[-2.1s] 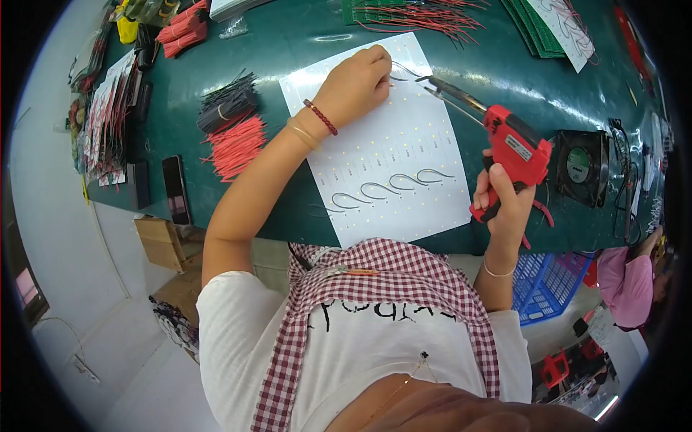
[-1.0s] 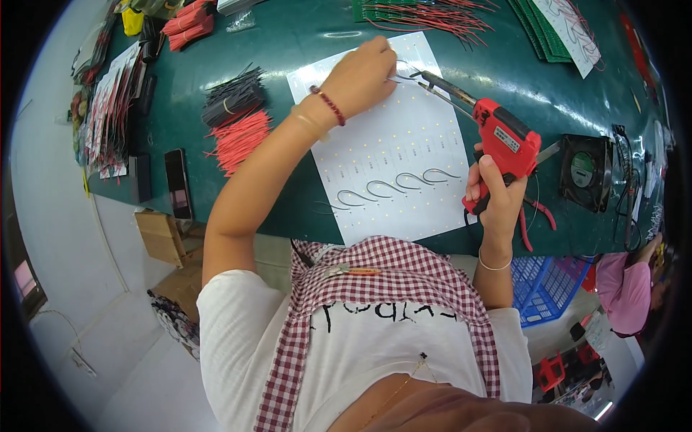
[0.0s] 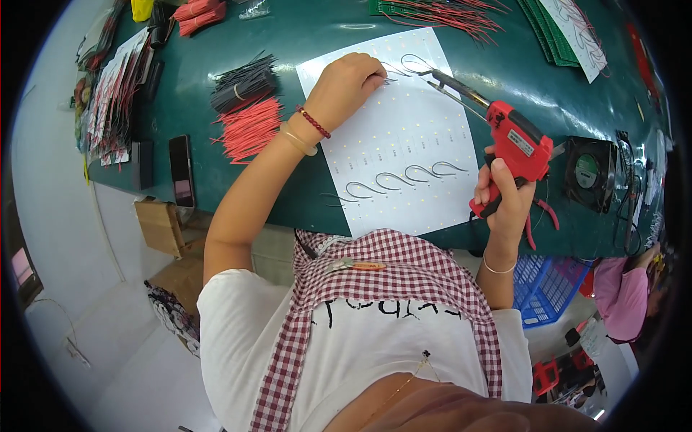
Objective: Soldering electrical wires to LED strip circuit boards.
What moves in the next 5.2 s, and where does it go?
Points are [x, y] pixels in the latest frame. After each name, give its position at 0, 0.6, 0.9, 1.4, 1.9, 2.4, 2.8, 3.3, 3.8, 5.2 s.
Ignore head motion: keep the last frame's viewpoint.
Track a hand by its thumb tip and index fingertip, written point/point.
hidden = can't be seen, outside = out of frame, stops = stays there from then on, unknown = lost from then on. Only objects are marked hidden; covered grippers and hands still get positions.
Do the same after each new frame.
red soldering gun: [515, 144] [474, 133] [486, 134] [508, 141] [486, 140] [453, 134] [459, 138] [478, 127] [513, 153] [547, 184]
short black wire: [387, 80] [381, 82] [382, 83] [365, 80] stops
short black wire: hidden hidden hidden [323, 101] [352, 89] [347, 91] [349, 94] [348, 78] [347, 97] [341, 91]
left hand: [378, 80]/[378, 76] [371, 81]/[368, 81] [372, 81]/[369, 80] [308, 104]/[306, 99] [351, 89]/[347, 85] [343, 89]/[341, 87] [345, 91]/[346, 86] [345, 79]/[345, 75] [343, 90]/[341, 87] [290, 79]/[284, 79]
right hand: [496, 160]/[490, 149] [456, 152]/[454, 157] [463, 154]/[458, 147] [484, 157]/[479, 145] [465, 161]/[461, 147] [432, 156]/[433, 149] [437, 160]/[435, 151] [453, 147]/[451, 138] [501, 161]/[490, 152] [533, 193]/[521, 175]

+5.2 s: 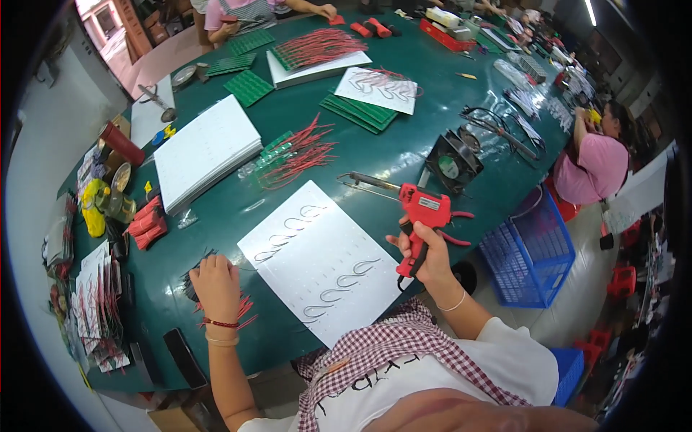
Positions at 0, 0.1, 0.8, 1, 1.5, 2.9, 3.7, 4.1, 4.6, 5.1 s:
red soldering gun: [423, 207] [418, 202] [397, 192] [391, 197] [359, 233] [342, 249] [429, 196] [466, 185] [494, 192] [465, 178]
short black wire: hidden hidden [241, 278] [261, 272] [269, 258] [262, 261] hidden hidden hidden [251, 270]
left hand: [231, 267]/[227, 268] [236, 266]/[230, 266] [237, 291]/[235, 278] [260, 281]/[260, 273] [266, 264]/[264, 264] [264, 263]/[262, 266] [295, 262]/[284, 233] [317, 233]/[314, 205] [222, 285]/[219, 279] [238, 279]/[233, 273]
right hand: [419, 221]/[404, 221] [413, 217]/[399, 216] [393, 207]/[381, 208] [387, 214]/[373, 214] [359, 252]/[351, 250] [337, 270]/[335, 267] [421, 211]/[411, 210] [459, 198]/[448, 197] [490, 199]/[472, 194] [465, 187]/[445, 183]

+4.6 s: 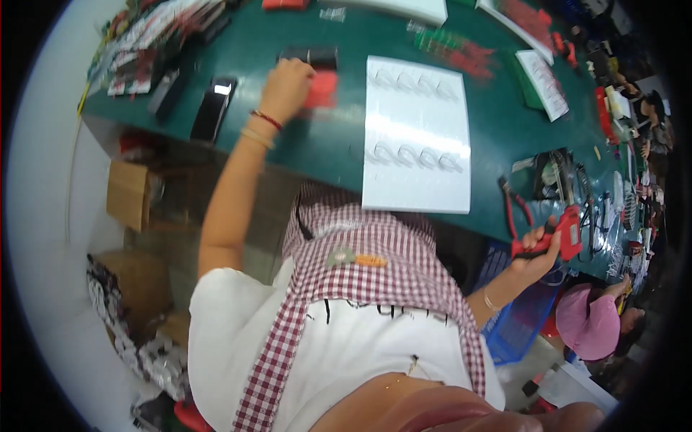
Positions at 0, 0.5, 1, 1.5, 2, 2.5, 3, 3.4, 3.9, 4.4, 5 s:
red soldering gun: [567, 232] [567, 197] [573, 198] [570, 194] [569, 196] [563, 188] [525, 173] [517, 172] [457, 145] [447, 149] [443, 150]
handful of red wires: hidden [318, 87] [313, 66] [279, 63] [302, 111] [362, 100] [454, 105] [426, 94] [354, 95] [363, 99] [364, 100]
left hand: [308, 81]/[311, 75] [323, 93]/[324, 84] [316, 68]/[315, 66] [264, 42]/[279, 44] [304, 108]/[312, 109] [357, 100]/[363, 103] [451, 109]/[448, 100] [424, 98]/[418, 94] [354, 98]/[344, 97] [361, 101]/[351, 103] [360, 100]/[349, 102]
right hand: [560, 233]/[552, 216] [561, 202]/[551, 185] [564, 203]/[554, 188] [560, 201]/[550, 186] [559, 202]/[549, 187] [550, 197]/[541, 180] [511, 180]/[505, 175] [503, 179]/[495, 175] [443, 159]/[436, 155] [429, 163]/[426, 162] [425, 166]/[423, 160]

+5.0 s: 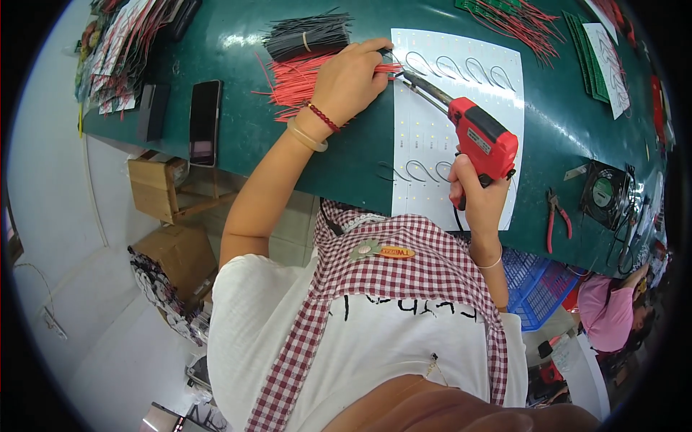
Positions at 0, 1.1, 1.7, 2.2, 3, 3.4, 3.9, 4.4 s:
red soldering gun: [481, 138] [507, 142] [494, 140] [496, 141] [522, 145] [547, 156] [547, 155] [551, 149]
handful of red wires: [386, 70] [365, 67] [354, 75] [354, 75] [347, 69] [345, 85] [276, 96] [382, 76]
left hand: [381, 71]/[368, 73] [362, 70]/[354, 64] [350, 78]/[344, 75] [350, 78]/[343, 76] [339, 76]/[336, 72] [335, 95]/[325, 98] [280, 109]/[270, 93] [377, 82]/[378, 76]
right hand: [459, 158]/[457, 147] [485, 159]/[482, 149] [472, 159]/[471, 154] [474, 159]/[472, 153] [499, 160]/[495, 146] [526, 168]/[520, 156] [526, 167]/[519, 152] [531, 162]/[524, 149]

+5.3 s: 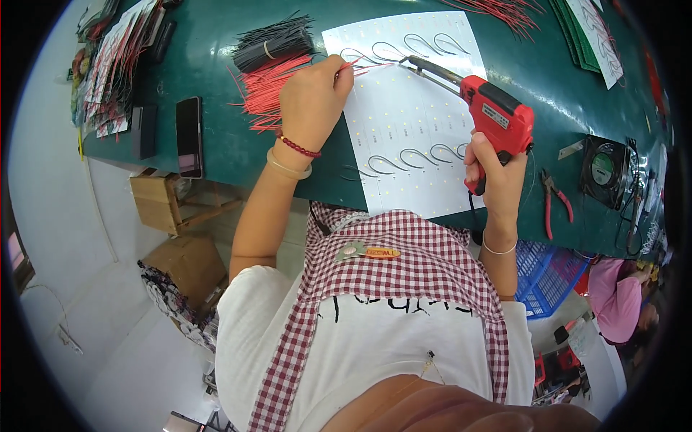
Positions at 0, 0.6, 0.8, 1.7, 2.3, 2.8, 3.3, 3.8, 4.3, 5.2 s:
red soldering gun: [496, 117] [498, 118] [495, 119] [492, 119] [493, 122] [535, 128] [521, 126] [509, 122] [507, 126] [540, 127]
handful of red wires: [347, 66] [353, 67] [353, 68] [353, 67] [353, 68] [303, 49] [408, 54] [405, 61] [404, 59] [383, 28]
left hand: [348, 70]/[342, 70] [351, 73]/[345, 77] [350, 73]/[344, 77] [352, 73]/[344, 78] [350, 75]/[344, 79] [301, 59]/[294, 61] [401, 55]/[392, 54] [399, 61]/[393, 61] [399, 61]/[392, 62] [381, 35]/[373, 25]
right hand: [476, 135]/[474, 133] [477, 134]/[473, 139] [474, 136]/[471, 140] [472, 138]/[470, 135] [470, 141]/[470, 139] [510, 143]/[505, 131] [500, 141]/[496, 131] [487, 139]/[484, 144] [484, 142]/[483, 146] [518, 140]/[513, 129]

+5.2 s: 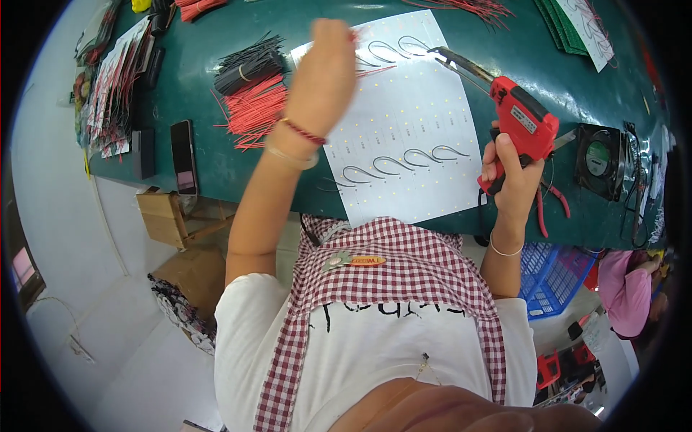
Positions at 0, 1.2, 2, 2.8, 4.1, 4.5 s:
red soldering gun: [523, 119] [507, 123] [525, 129] [522, 213] [502, 224] [501, 224]
handful of red wires: [355, 39] [411, 61] [410, 60] [425, 144] [425, 140] [427, 138]
left hand: [352, 45]/[345, 37] [403, 59]/[394, 60] [401, 58]/[392, 59] [418, 148]/[412, 146] [416, 139]/[413, 141] [418, 139]/[413, 139]
right hand: [501, 135]/[496, 125] [486, 139]/[484, 141] [502, 142]/[496, 134] [505, 223]/[500, 203] [479, 232]/[481, 213] [480, 232]/[480, 213]

